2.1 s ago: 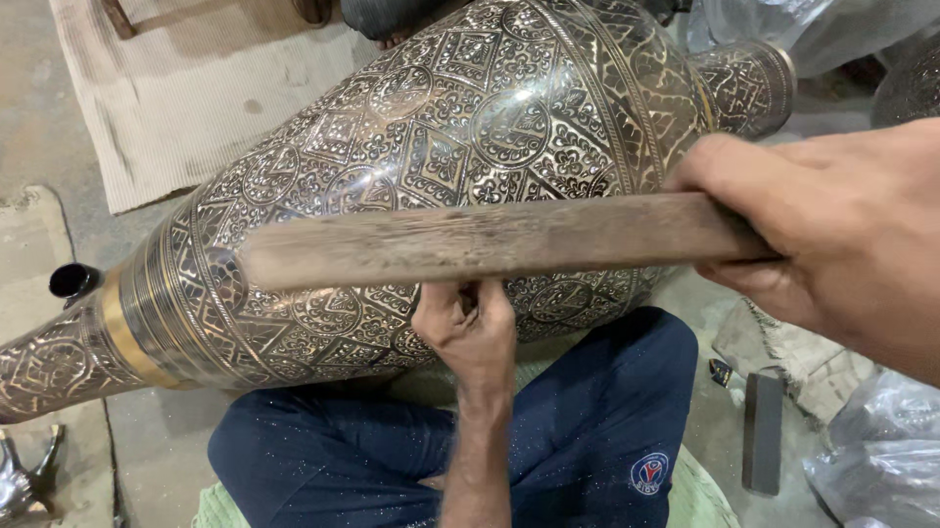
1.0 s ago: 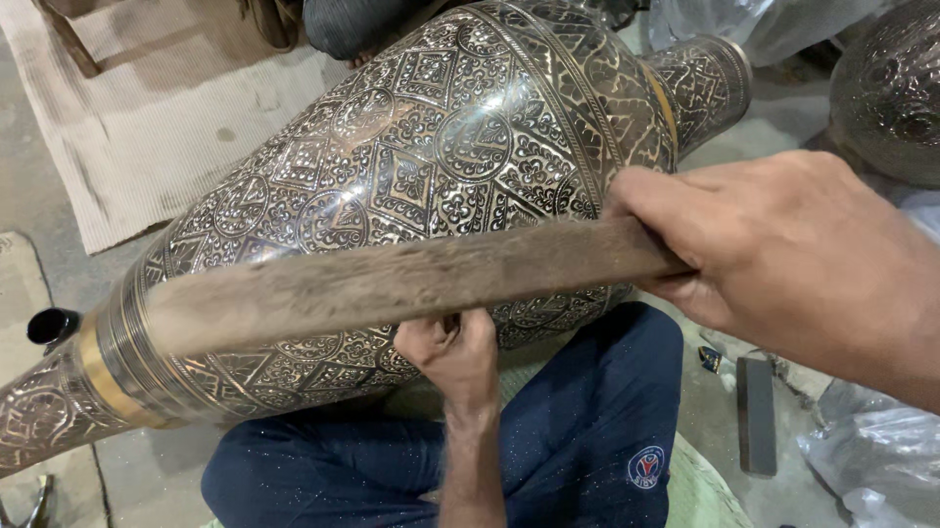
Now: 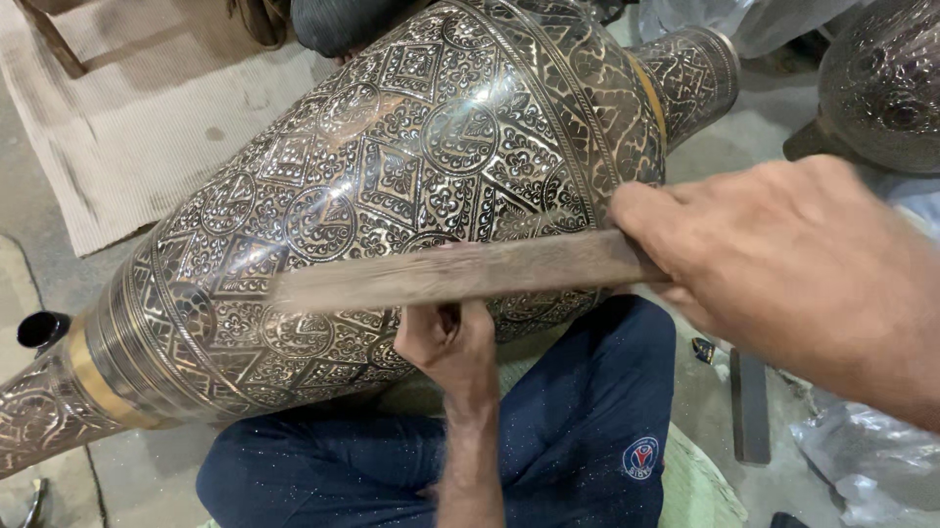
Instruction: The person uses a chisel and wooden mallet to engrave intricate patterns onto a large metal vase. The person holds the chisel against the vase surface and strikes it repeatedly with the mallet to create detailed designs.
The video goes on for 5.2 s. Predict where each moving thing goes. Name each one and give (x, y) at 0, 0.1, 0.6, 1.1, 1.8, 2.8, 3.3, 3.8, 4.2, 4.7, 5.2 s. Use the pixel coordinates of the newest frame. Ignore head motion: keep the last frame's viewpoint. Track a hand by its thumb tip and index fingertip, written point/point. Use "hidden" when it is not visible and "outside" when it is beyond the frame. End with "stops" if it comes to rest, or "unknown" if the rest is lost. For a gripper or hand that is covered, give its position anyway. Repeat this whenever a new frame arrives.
flat wooden mallet stick: (482, 271) (448, 299) (507, 276) (421, 317) (492, 290) (464, 317) (515, 297) (465, 360) (478, 371) (502, 408) (626, 200)
small steel chisel: (448, 314) (452, 261) (452, 317) (451, 265) (454, 333) (465, 278) (472, 341) (467, 295) (472, 300) (472, 302) (349, 246)
left hand: (461, 272)/(448, 250) (480, 277)/(457, 263) (467, 271)/(461, 249) (482, 274)/(454, 260) (476, 281)/(468, 262) (489, 278)/(466, 268) (500, 283)/(483, 273) (494, 281)/(479, 268) (502, 284)/(483, 275) (493, 281)/(479, 284) (377, 247)/(345, 225)
right hand: (640, 277)/(644, 234) (643, 271)/(651, 233) (665, 299)/(661, 241) (659, 280)/(662, 238) (667, 260)/(674, 234) (674, 294)/(658, 241) (688, 301)/(674, 256) (689, 302)/(689, 267) (684, 294)/(688, 275) (674, 308)/(674, 286) (697, 271)/(726, 208)

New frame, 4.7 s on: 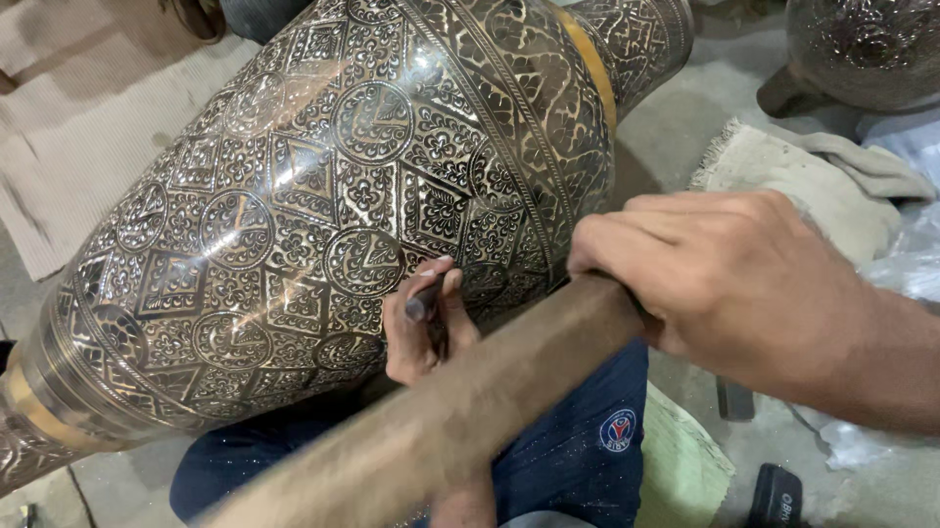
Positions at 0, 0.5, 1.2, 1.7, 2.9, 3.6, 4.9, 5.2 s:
flat wooden mallet stick: (448, 414) (577, 179) (515, 98) (354, 111) (373, 153) (298, 203) (379, 174) (311, 230)
small steel chisel: (427, 299) (279, 257) (345, 174) (352, 179) (366, 226) (378, 253) (387, 250) (389, 282)
left hand: (448, 275)/(433, 280) (311, 255)/(273, 235) (371, 190)/(325, 147) (374, 190)/(359, 173) (389, 200)/(357, 173) (397, 212)/(381, 199) (398, 226)/(390, 214) (400, 231)/(396, 220)
right hand: (620, 294)/(616, 272) (653, 248)/(679, 180) (647, 113)/(640, 66) (575, 64)/(550, 32) (511, 98)/(476, 57) (494, 110)/(467, 64) (521, 120)/(483, 69) (515, 103)/(492, 77)

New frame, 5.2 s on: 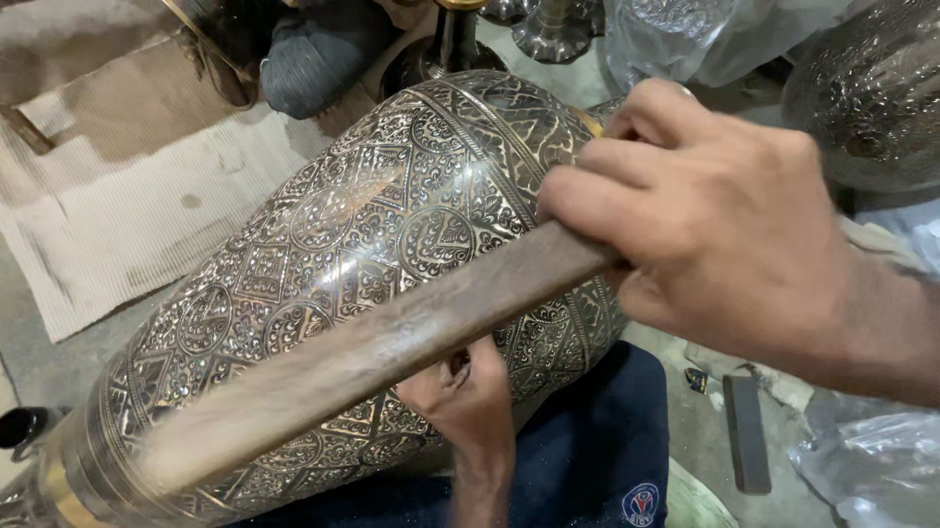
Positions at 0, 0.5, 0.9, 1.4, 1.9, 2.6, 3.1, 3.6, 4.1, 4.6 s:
flat wooden mallet stick: (411, 334) (474, 290) (478, 294) (420, 363) (414, 311) (448, 280) (466, 304) (452, 294) (517, 293) (537, 275)
small steel chisel: (457, 362) (460, 344) (465, 343) (467, 380) (484, 347) (464, 340) (465, 354) (467, 350) (476, 346) (437, 325)
left hand: (467, 311)/(464, 301) (468, 311)/(460, 298) (477, 315)/(468, 301) (475, 320)/(474, 309) (491, 322)/(483, 310) (475, 309)/(463, 295) (472, 316)/(468, 306) (473, 312)/(470, 301) (471, 311)/(479, 307) (466, 308)/(458, 297)
right hand: (611, 218)/(597, 201) (626, 265)/(587, 209) (609, 247)/(580, 208) (602, 254)/(583, 232) (618, 253)/(589, 224) (634, 309)/(618, 237) (645, 299)/(640, 250) (650, 299)/(636, 250) (680, 298)/(681, 254) (695, 292)/(703, 256)

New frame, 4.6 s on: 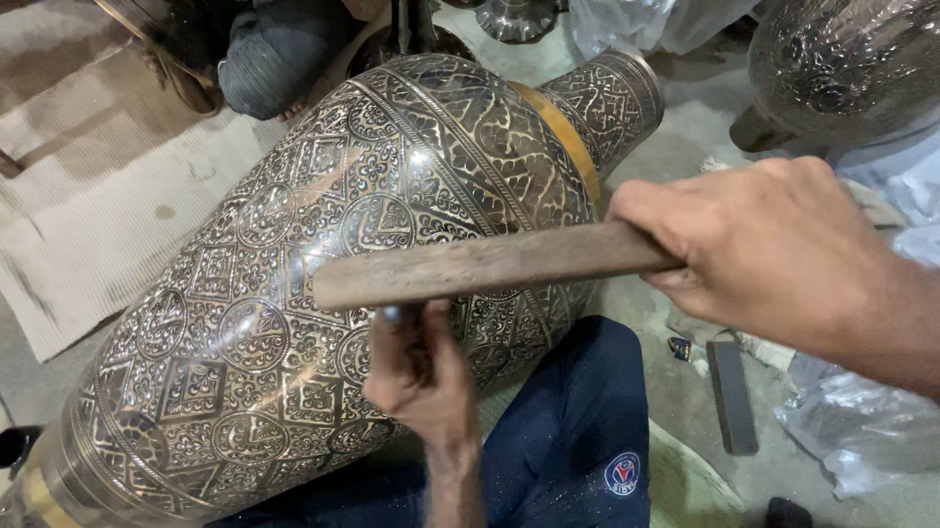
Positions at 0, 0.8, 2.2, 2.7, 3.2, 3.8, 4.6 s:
flat wooden mallet stick: (499, 264) (662, 283) (429, 158) (344, 133) (398, 163) (387, 165) (383, 177)
small steel chisel: (404, 321) (356, 213) (363, 231) (369, 203) (377, 227) (388, 226) (387, 235)
left hand: (432, 302)/(423, 292) (383, 225)/(342, 197) (383, 207)/(356, 184) (395, 212)/(367, 192) (397, 216)/(374, 196) (406, 214)/(393, 204) (407, 221)/(388, 205)
right hand: (653, 269)/(658, 233) (625, 361)/(629, 337) (559, 177)/(464, 83) (523, 180)/(441, 94) (538, 173)/(451, 94) (528, 176)/(443, 97) (531, 182)/(453, 110)

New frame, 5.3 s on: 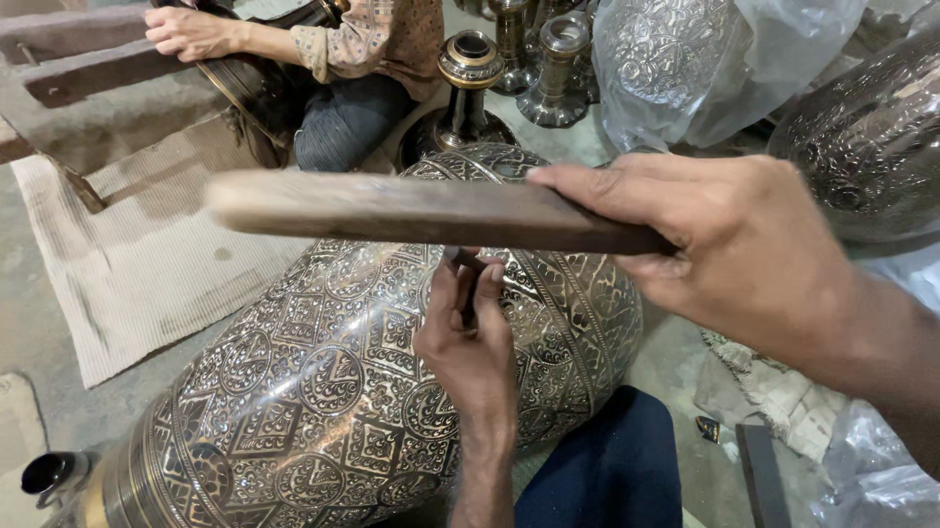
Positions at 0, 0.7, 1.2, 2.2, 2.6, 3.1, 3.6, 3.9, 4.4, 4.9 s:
flat wooden mallet stick: (448, 213) (493, 245) (442, 239) (484, 268) (503, 265) (431, 256) (554, 201) (565, 242) (470, 260) (568, 255)
small steel chisel: (467, 261) (475, 291) (471, 291) (482, 313) (486, 311) (492, 308) (483, 279) (486, 278) (489, 313) (492, 302)
left hand: (490, 268)/(476, 257) (489, 273)/(480, 263) (488, 277)/(476, 261) (496, 278)/(484, 260) (496, 282)/(488, 266) (508, 289)/(498, 267) (503, 285)/(496, 270) (501, 284)/(488, 262) (501, 288)/(491, 267) (504, 285)/(498, 268)
right hand: (600, 232)/(541, 186) (619, 242)/(565, 204) (630, 238)/(562, 200) (624, 238)/(572, 209) (615, 237)/(570, 215) (628, 240)/(578, 214) (715, 238)/(665, 165) (690, 245)/(633, 190) (668, 252)/(600, 206) (708, 268)/(634, 194)

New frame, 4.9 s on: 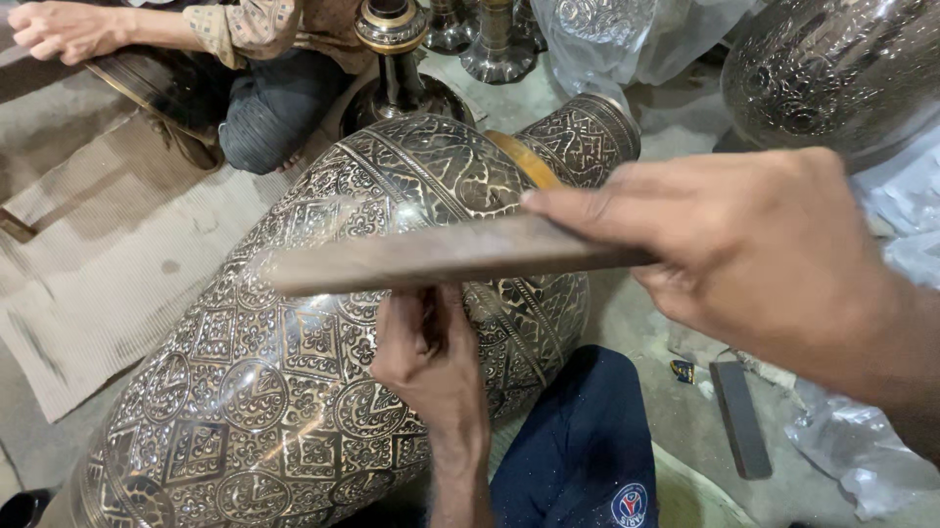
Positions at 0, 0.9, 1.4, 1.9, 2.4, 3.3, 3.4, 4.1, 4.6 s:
flat wooden mallet stick: (467, 252) (711, 351) (684, 304) (635, 285) (610, 266) (598, 298) (605, 293) (656, 254) (617, 267)
small steel chisel: (427, 304) (522, 284) (533, 297) (532, 299) (531, 302) (527, 309) stops
left hand: (439, 285)/(428, 268) (529, 310)/(528, 267) (532, 315)/(535, 274) (521, 317)/(532, 284) (527, 320)/(531, 284) (523, 321)/(530, 297) (520, 324)/(530, 292) (522, 325)/(530, 293) (513, 325)/(528, 294)
right hand: (619, 245)/(519, 180) (655, 408)/(656, 381) (693, 410)/(709, 378) (696, 383)/(701, 361) (698, 353)/(693, 350) (687, 376)/(689, 337) (680, 374)/(689, 345) (686, 368)/(706, 334) (681, 351)/(687, 333)

